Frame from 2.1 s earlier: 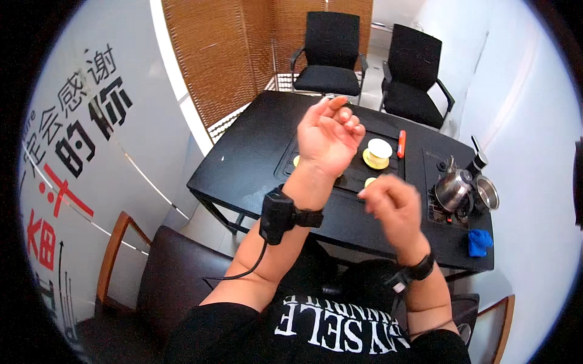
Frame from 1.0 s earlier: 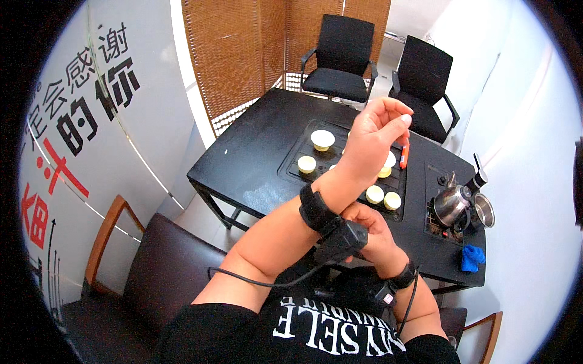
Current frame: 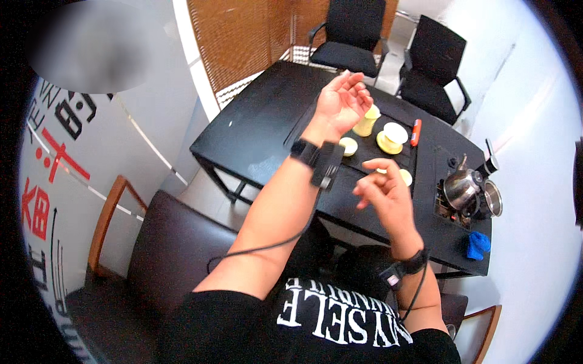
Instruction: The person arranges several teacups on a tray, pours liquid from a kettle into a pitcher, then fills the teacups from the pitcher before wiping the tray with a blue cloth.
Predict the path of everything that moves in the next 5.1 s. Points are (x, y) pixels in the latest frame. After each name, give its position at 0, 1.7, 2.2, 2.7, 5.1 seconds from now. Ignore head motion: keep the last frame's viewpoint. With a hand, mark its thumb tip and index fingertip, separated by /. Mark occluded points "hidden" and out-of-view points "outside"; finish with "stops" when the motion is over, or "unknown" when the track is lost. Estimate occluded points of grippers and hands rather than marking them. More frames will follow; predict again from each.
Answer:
left hand: (343, 76)/(357, 80) (124, 88)/(133, 84) unknown
right hand: (358, 184)/(362, 167) (133, 254)/(117, 235) unknown

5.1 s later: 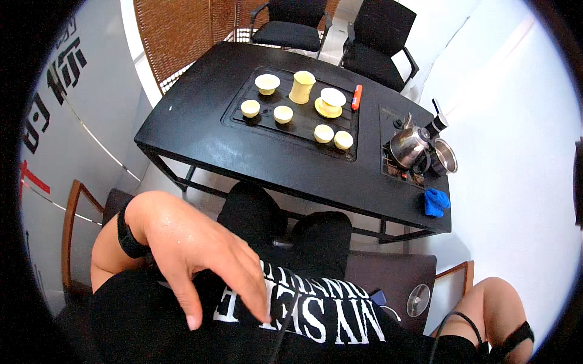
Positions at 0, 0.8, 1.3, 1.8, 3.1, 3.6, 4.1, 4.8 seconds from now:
yellow ceramic pitcher: (302, 87) (302, 87) (302, 87) (302, 87) (297, 92) (291, 149) (293, 154) (290, 149)
left hand: (197, 328)/(269, 321) (201, 326)/(246, 306) (227, 251)/(256, 235) (226, 173)/(227, 171) (305, 93)/(299, 67) (284, 155)/(312, 129) (285, 165)/(312, 134) (265, 101)/(269, 75)
right hand: outside outside (396, 251)/(395, 219) (309, 226)/(311, 220) (362, 178)/(360, 177) stops

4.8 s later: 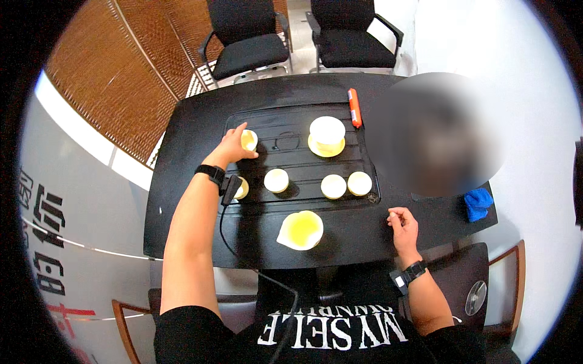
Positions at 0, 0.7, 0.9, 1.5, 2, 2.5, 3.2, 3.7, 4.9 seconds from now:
yellow gaiwan bowl: (248, 141) (280, 144) (276, 148) (276, 148) (276, 148) (277, 148) (255, 144) (252, 150) (252, 150)
white gaiwan lid: (327, 130) (327, 130) (327, 130) (310, 110) (276, 140) (278, 142) (255, 140) (250, 144) (250, 144)
small yellow teacup: (333, 187) (333, 187) (333, 187) (333, 187) (333, 187) (333, 187) (333, 187) (333, 187) (312, 184)
left hand: (253, 157)/(245, 123) (282, 161)/(279, 121) (299, 151)/(301, 111) (308, 130)/(313, 90) (277, 157)/(275, 120) (278, 162)/(277, 125) (258, 157)/(252, 126) (228, 158)/(215, 138) (281, 200)/(281, 166)
right hand: (392, 213)/(390, 211) (390, 215)/(388, 211) (390, 215)/(388, 212) (389, 216)/(387, 213) (389, 215)/(387, 212) (389, 214)/(387, 212) (390, 214)/(388, 212) (392, 212)/(389, 210) (315, 196)/(306, 167)

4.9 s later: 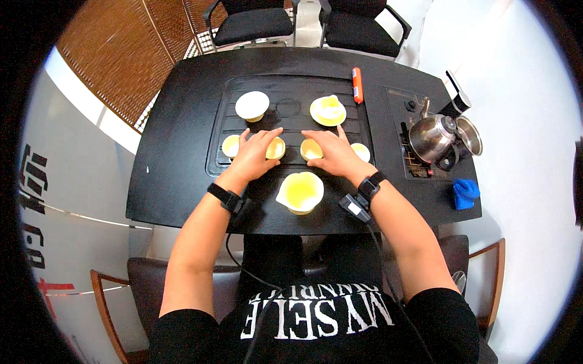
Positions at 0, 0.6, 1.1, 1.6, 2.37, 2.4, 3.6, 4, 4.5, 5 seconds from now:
small yellow teacup: (361, 153) (358, 154) (348, 150) stops
left hand: (277, 164)/(282, 129) (239, 157)/(231, 121) (243, 159)/(231, 125) (217, 208)/(197, 191) (390, 258)/(393, 242) (390, 257)/(392, 242) (385, 268)/(394, 253) (384, 259)/(390, 252) (384, 259)/(388, 253) (382, 270)/(381, 262)
right hand: (312, 163)/(307, 133) (357, 169)/(356, 134) (342, 164)/(346, 133) (409, 201)/(408, 194) (405, 159)/(403, 157) (405, 159)/(403, 157) (453, 159)/(453, 161) (442, 159)/(442, 163) (437, 158)/(436, 163) (420, 154)/(417, 157)

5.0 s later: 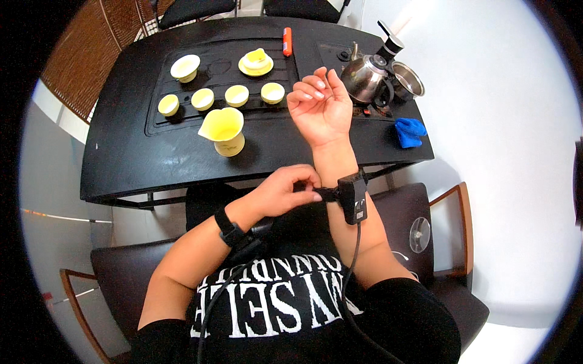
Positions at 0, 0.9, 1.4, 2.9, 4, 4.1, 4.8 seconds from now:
stainless steel kettle: (366, 79) (366, 79) (366, 79) (370, 83) (311, 116) (309, 116) (318, 111)
left hand: (319, 201)/(316, 193) (156, 70)/(179, 58) (139, 60)/(167, 46) (147, 147)/(144, 150) (150, 143)/(147, 147) stops
right hand: (334, 72)/(329, 71) (206, 206)/(196, 177) (199, 207)/(188, 181) (384, 102)/(390, 97) (356, 117)/(355, 99) (356, 116)/(355, 99) (366, 112)/(364, 97)

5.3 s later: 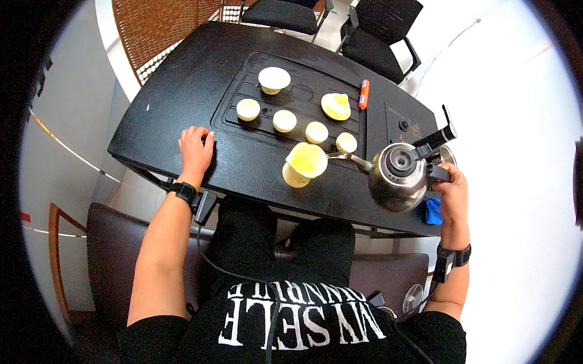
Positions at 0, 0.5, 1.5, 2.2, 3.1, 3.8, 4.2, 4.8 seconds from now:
stainless steel kettle: (398, 177) (403, 176) (402, 176) (402, 175) (399, 175) (398, 175) (382, 181) (389, 165)
right hand: (434, 189)/(437, 176) (441, 187)/(442, 174) (439, 186)/(441, 173) (440, 185)/(439, 171) (436, 185)/(439, 174) (435, 184)/(436, 171) (416, 194)/(418, 179) (409, 189)/(418, 183)

